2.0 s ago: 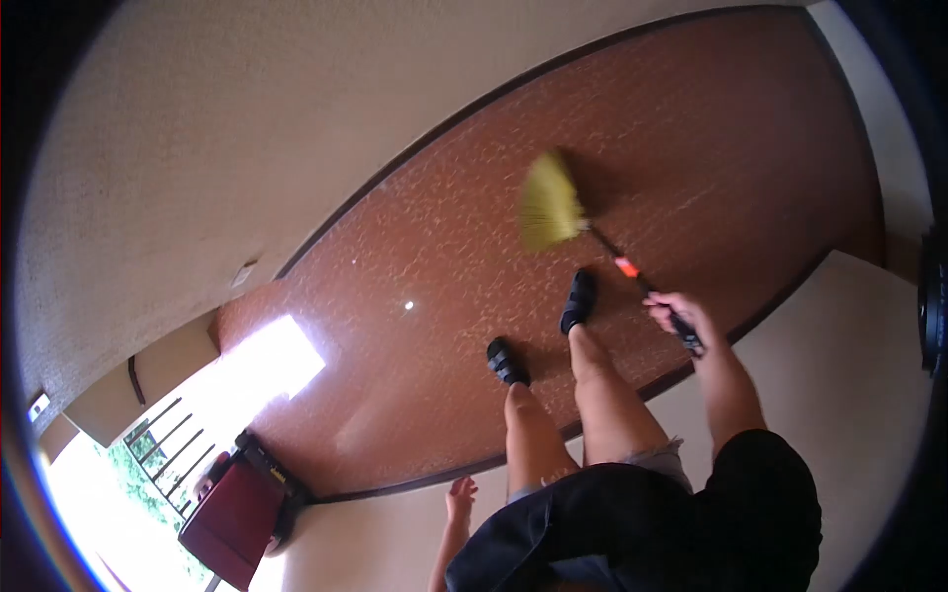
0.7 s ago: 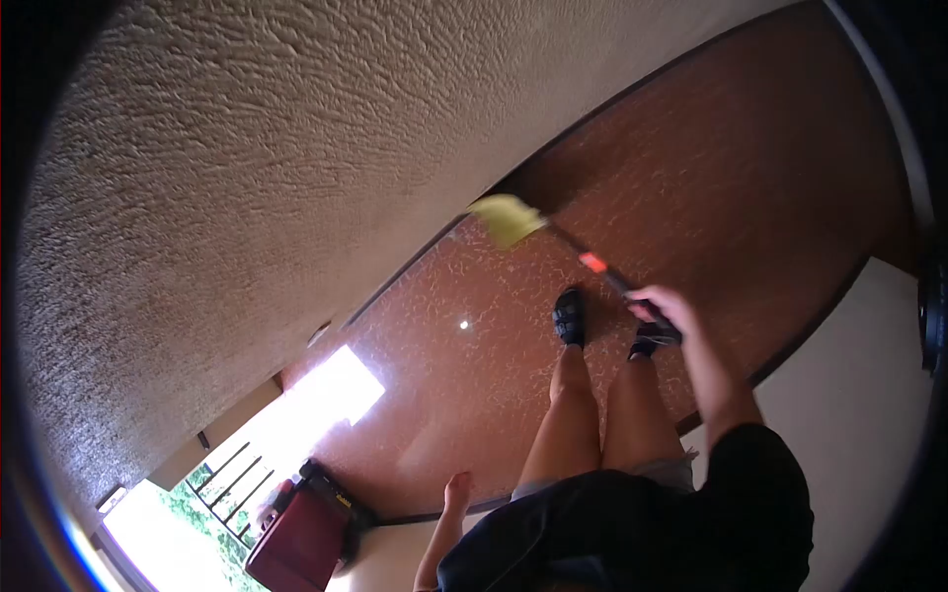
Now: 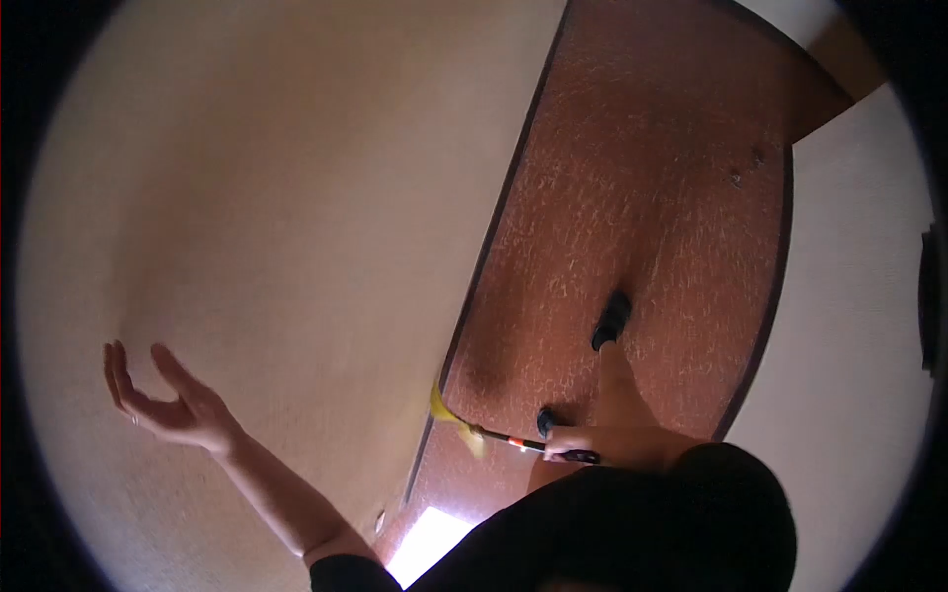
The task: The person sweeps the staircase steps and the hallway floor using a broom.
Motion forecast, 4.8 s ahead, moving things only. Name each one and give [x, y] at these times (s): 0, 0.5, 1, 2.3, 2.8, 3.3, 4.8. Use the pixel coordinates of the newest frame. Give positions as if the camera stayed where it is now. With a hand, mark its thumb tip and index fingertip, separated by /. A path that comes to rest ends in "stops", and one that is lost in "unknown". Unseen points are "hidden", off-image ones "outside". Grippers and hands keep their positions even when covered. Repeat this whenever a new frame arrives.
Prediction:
yellow-bristled broom with black and orange handle: [512, 441] [623, 126] [614, 284] [801, 203] [698, 433] [791, 163] [835, 156]
left hand: [154, 357]/[120, 352] [193, 189]/[134, 177] [185, 172]/[135, 163] [166, 255]/[91, 256] [383, 67]/[316, 67] outside [700, 14]/[691, 5]
right hand: [553, 458]/[563, 457] [638, 162]/[642, 163] [655, 302]/[644, 295] [801, 243]/[798, 243] [656, 512]/[653, 519] [781, 171]/[782, 173] [847, 167]/[848, 173]

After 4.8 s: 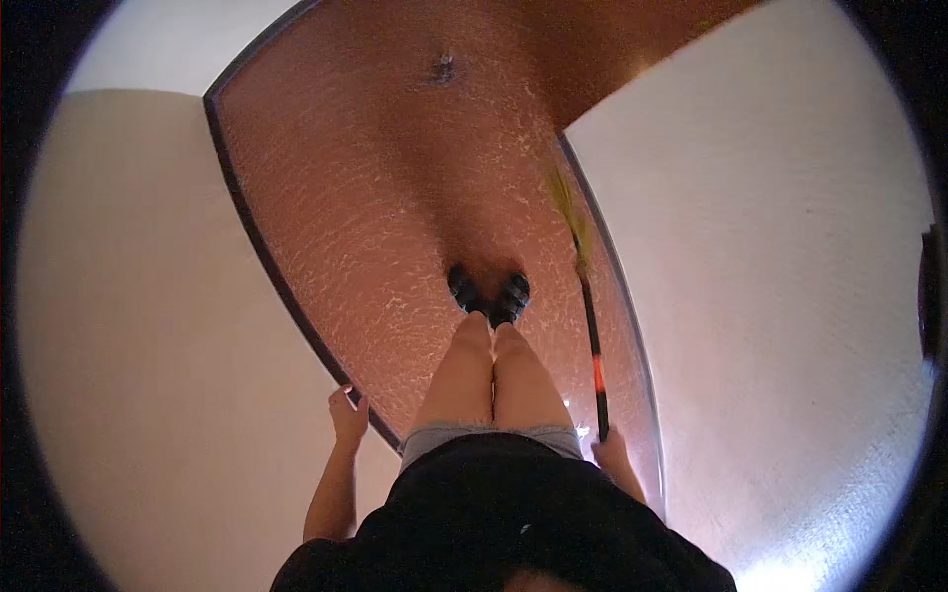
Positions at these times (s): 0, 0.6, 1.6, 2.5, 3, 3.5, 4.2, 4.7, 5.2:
yellow-bristled broom with black and orange handle: [597, 367] [452, 124] [431, 351] [369, 500] [344, 302] [385, 398] [271, 204] [299, 42] [150, 201]
left hand: [365, 400]/[348, 386] [348, 429]/[335, 423] [513, 475]/[509, 474] [479, 502]/[484, 495] [482, 501]/[484, 497] [471, 488]/[476, 483] [389, 431]/[396, 429] [288, 393]/[296, 392] [195, 343]/[201, 340]
right hand: [598, 439]/[602, 436] [476, 140]/[474, 149] [457, 346]/[471, 341] [388, 552]/[394, 556] [368, 303]/[379, 300] [432, 411]/[441, 410] [294, 198]/[302, 196] [298, 86]/[303, 87] [156, 200]/[159, 198]

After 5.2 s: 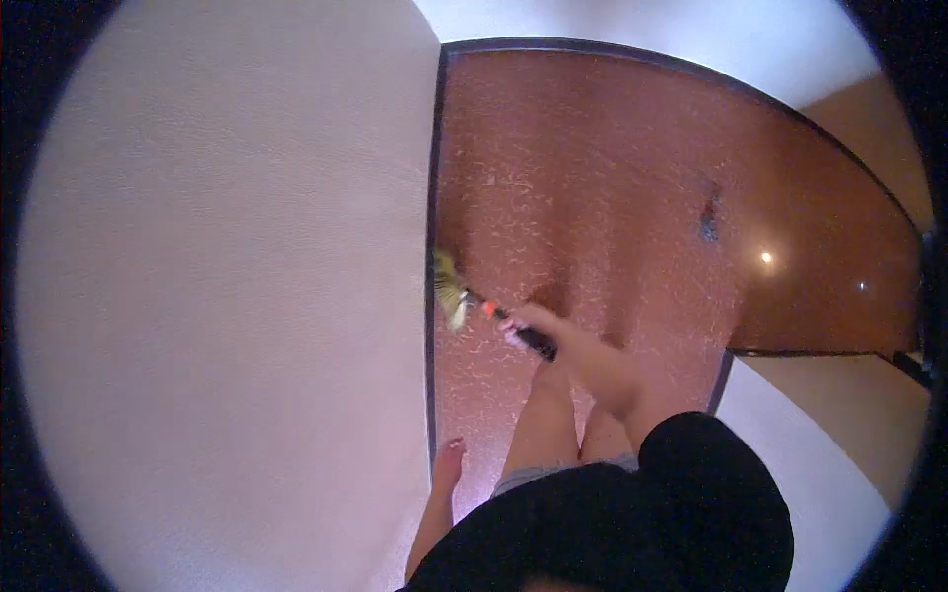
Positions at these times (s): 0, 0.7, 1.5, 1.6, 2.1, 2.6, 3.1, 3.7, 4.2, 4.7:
yellow-bristled broom with black and orange handle: [487, 308] [526, 322] [499, 42] [535, 52] [530, 85] [495, 26] [697, 73] [737, 158] [612, 176] [772, 188]
left hand: [462, 446]/[462, 440] [171, 135]/[145, 119] [177, 132]/[153, 104] [178, 135]/[153, 106] [172, 119]/[147, 90] [177, 126]/[152, 93] [138, 174]/[109, 134] [112, 204]/[90, 169] [147, 125]/[112, 97] [129, 165]/[97, 139]
right hand: [501, 318]/[509, 324] [545, 328]/[547, 329] [515, 55]/[517, 57] [536, 72]/[537, 73] [550, 101]/[557, 105] [507, 43]/[508, 47] [700, 100]/[704, 109] [753, 192]/[752, 197] [648, 224]/[642, 229] [778, 229]/[779, 227]

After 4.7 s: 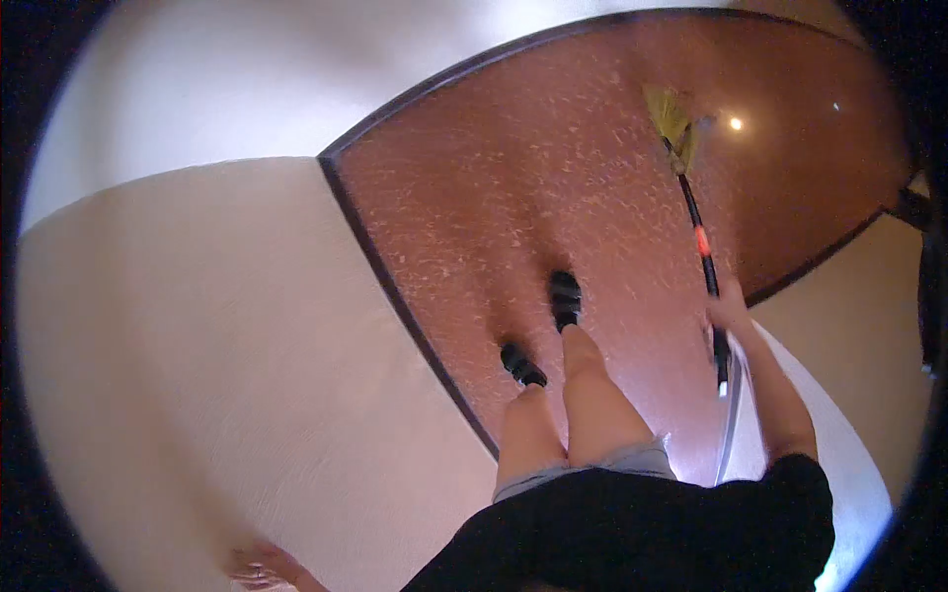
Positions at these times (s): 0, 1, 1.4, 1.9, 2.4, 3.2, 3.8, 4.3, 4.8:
yellow-bristled broom with black and orange handle: [701, 238] [633, 306] [407, 303] [424, 160] [717, 200] outside hidden hidden hidden
left hand: [252, 538]/[230, 552] [283, 580]/outside [281, 590]/outside [271, 585]/outside [302, 528]/[295, 525] [378, 350]/[351, 317] unknown
right hand: [710, 294]/[713, 286] [655, 377]/[654, 366] [438, 313]/[444, 309] [460, 183]/[466, 189] [730, 275]/[729, 271] [676, 591]/[682, 532] unknown

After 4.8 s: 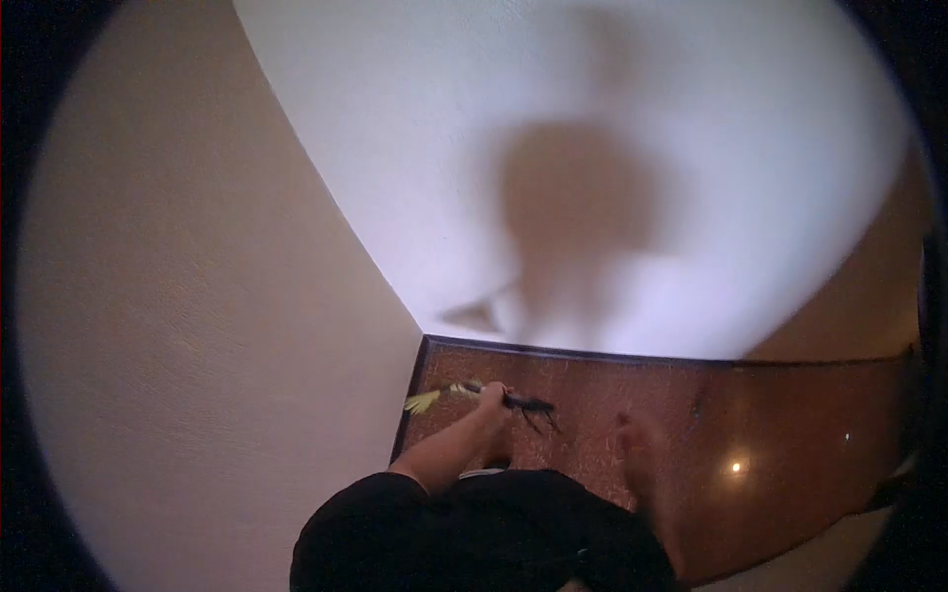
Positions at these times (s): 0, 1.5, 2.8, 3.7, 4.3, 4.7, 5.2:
yellow-bristled broom with black and orange handle: [483, 392] [455, 403] [577, 385] [617, 395] [661, 402] [648, 442] [563, 531]
left hand: [502, 385]/[505, 386] [459, 412]/[455, 420] [596, 210]/[595, 194] [584, 207]/[587, 191] [568, 200]/[560, 182] [590, 207]/[586, 188] [607, 221]/[604, 202]
right hand: [608, 438]/[611, 410] [458, 409]/[457, 415] [583, 396]/[581, 401] [619, 409]/[619, 415] [655, 423]/[653, 426] [639, 456]/[639, 461] [537, 538]/[534, 549]

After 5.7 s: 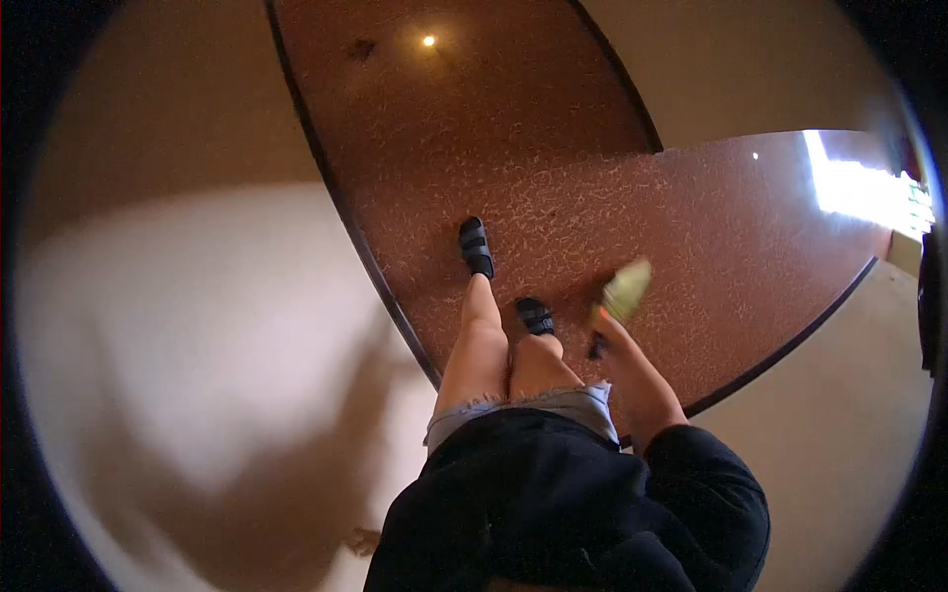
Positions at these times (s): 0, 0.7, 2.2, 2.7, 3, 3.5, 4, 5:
yellow-bristled broom with black and orange handle: [601, 314] [644, 385] [428, 95] [604, 115] outside outside outside [375, 59]
left hand: [349, 492]/[331, 494] [310, 321]/[294, 311] [276, 253]/[275, 254] [312, 242]/[312, 251] [287, 122]/[291, 136] [331, 63]/[335, 79] [402, 83]/[401, 96] [496, 63]/[512, 75]
right hand: [597, 319]/[587, 322] [647, 439]/[656, 434] [426, 129]/[430, 132] [631, 161]/[644, 151] outside outside outside [381, 36]/[390, 30]

